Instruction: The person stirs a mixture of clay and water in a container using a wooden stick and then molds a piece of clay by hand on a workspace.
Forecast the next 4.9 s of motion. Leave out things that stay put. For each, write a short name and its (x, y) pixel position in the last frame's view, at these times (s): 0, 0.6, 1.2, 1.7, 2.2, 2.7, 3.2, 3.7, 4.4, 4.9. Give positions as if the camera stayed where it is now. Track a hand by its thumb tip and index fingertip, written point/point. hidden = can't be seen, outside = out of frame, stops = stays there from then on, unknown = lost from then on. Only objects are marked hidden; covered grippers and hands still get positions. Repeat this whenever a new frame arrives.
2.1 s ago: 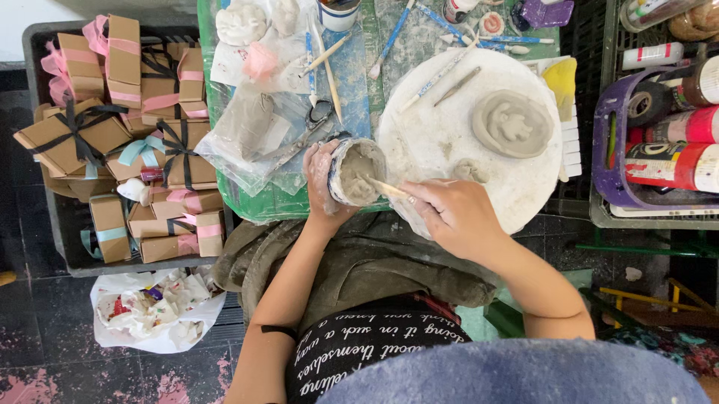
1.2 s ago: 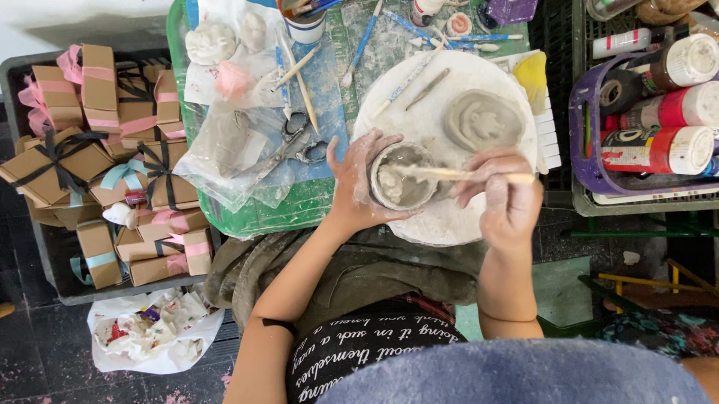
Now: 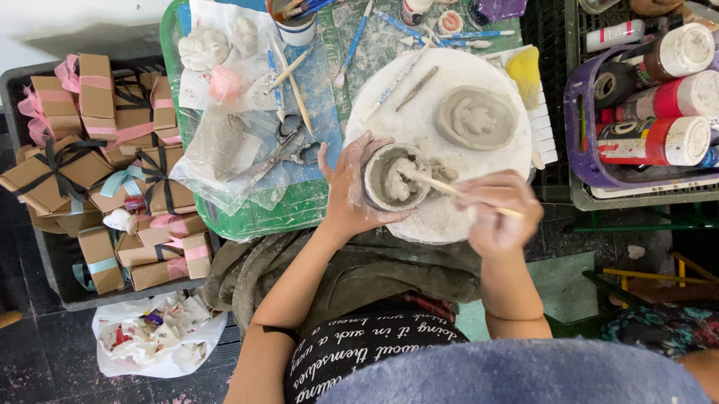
flat wooden stirring stick: (458, 193) (437, 177) (427, 179) (458, 179) (435, 181) (437, 176) (443, 171) (424, 206) (474, 175) (442, 163)
right hand: (476, 194)/(464, 193) (438, 170)/(441, 175) (437, 177)/(437, 180) (468, 177)/(458, 181) (436, 174)/(435, 183) (444, 169)/(435, 173) (476, 172)/(459, 171) (424, 231)/(429, 223) (532, 191)/(512, 194) (447, 142)/(446, 158)

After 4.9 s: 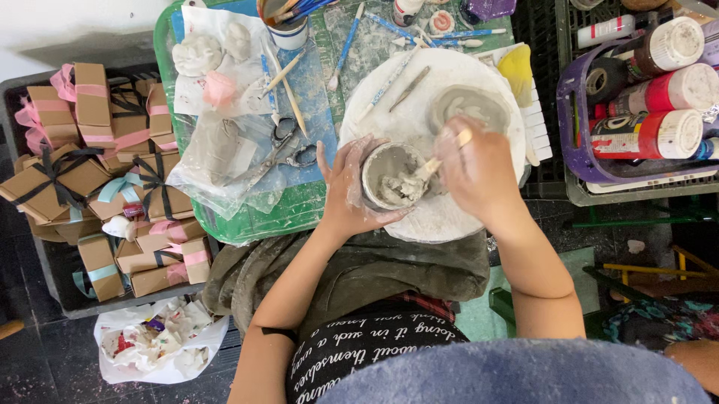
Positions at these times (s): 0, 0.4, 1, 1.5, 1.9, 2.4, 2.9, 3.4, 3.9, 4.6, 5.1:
flat wooden stirring stick: (436, 162) (442, 185) (449, 171) (458, 173) (434, 190) (433, 173) (443, 174) (470, 171) (456, 178) (469, 188) (451, 176)
right hand: (441, 141)/(441, 156) (469, 167)/(444, 181) (467, 155)/(458, 165) (498, 179)/(482, 177) (459, 186)/(450, 196) (447, 177)/(448, 175) (477, 143)/(455, 167) (506, 153)/(500, 153) (470, 167)/(476, 155) (476, 184)/(483, 176) (463, 170)/(465, 157)

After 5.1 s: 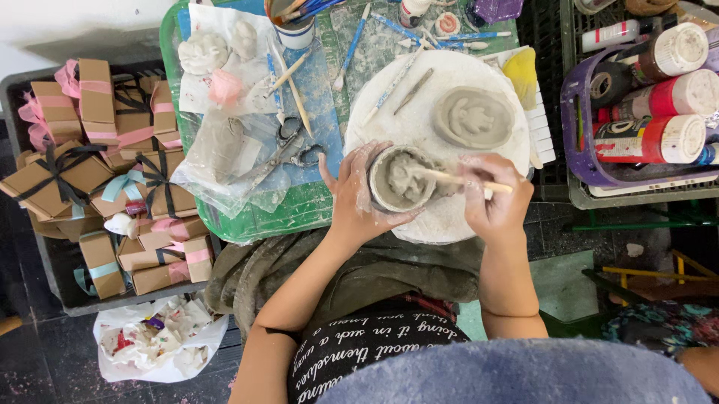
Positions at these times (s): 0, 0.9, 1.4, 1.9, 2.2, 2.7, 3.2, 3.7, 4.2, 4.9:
flat wooden stirring stick: (455, 180) (445, 185) (437, 181) (436, 192) (434, 189) (439, 191) (444, 180) (437, 185) (470, 188) (455, 172)
right hand: (468, 173)/(470, 161) (445, 181)/(445, 171) (443, 183)/(440, 178) (443, 184)/(443, 177) (445, 183)/(443, 175) (442, 179)/(440, 172) (439, 176)/(438, 166) (441, 178)/(440, 164) (481, 194)/(484, 176) (484, 156)/(482, 142)

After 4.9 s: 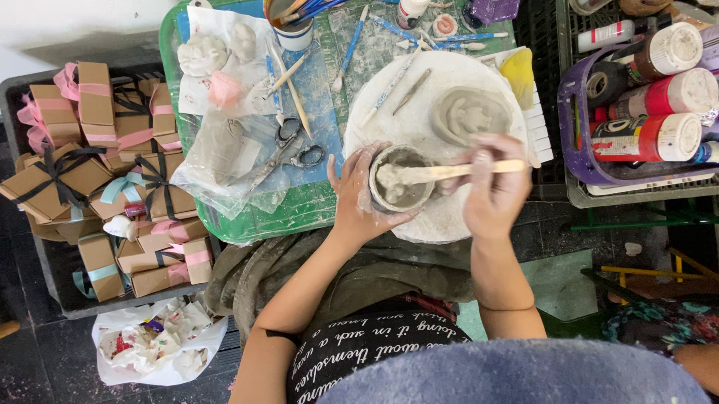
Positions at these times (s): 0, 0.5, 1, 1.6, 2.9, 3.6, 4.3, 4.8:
flat wooden stirring stick: (455, 172) (464, 179) (464, 189) (457, 190) (448, 190) (458, 168) (439, 178) (438, 177)
right hand: (483, 156)/(482, 142) (481, 166)/(483, 152) (482, 193)/(490, 173) (490, 194)/(493, 187) (468, 207)/(468, 199) (491, 167)/(488, 166) (448, 186)/(455, 180) (441, 182)/(444, 172)

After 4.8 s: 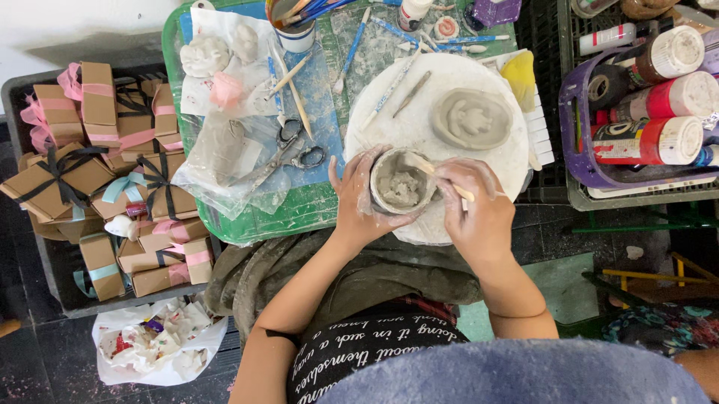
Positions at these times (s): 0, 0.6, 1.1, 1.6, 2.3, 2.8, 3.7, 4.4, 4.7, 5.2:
flat wooden stirring stick: (439, 177) (407, 177) (455, 166) (438, 170) (439, 168) (457, 189) (441, 186) (437, 182) (433, 199) (429, 173)
right hand: (442, 182)/(445, 172) (417, 177)/(407, 170) (452, 162)/(468, 149) (427, 171)/(439, 159) (429, 173)/(435, 162) (474, 171)/(462, 186) (453, 192)/(452, 189) (439, 178)/(437, 178) (432, 188)/(431, 189) (427, 167)/(425, 168)

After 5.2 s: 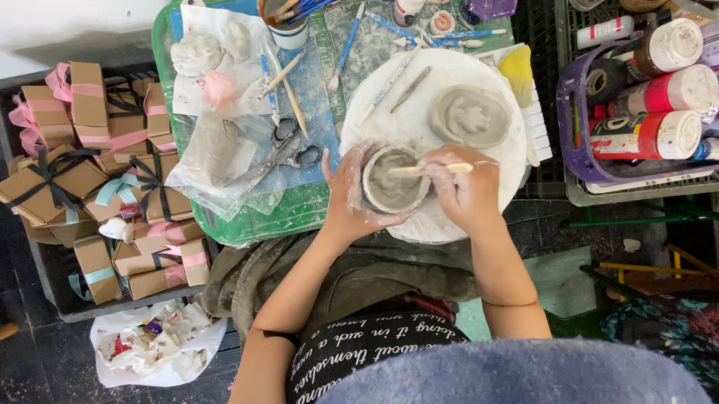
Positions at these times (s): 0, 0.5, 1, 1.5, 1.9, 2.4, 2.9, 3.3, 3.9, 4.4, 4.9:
flat wooden stirring stick: (427, 171) (423, 182) (428, 176) (424, 171) (429, 173) (433, 177) (486, 180) (448, 196) (452, 175) (471, 178) (450, 178)
right hand: (425, 165)/(423, 166) (423, 169)/(420, 170) (426, 162)/(422, 167) (421, 170)/(420, 168) (425, 166)/(423, 165) (439, 169)/(434, 169) (515, 188)/(498, 176) (459, 205)/(455, 202) (460, 181)/(459, 171) (478, 177)/(473, 174) (460, 163)/(456, 163)

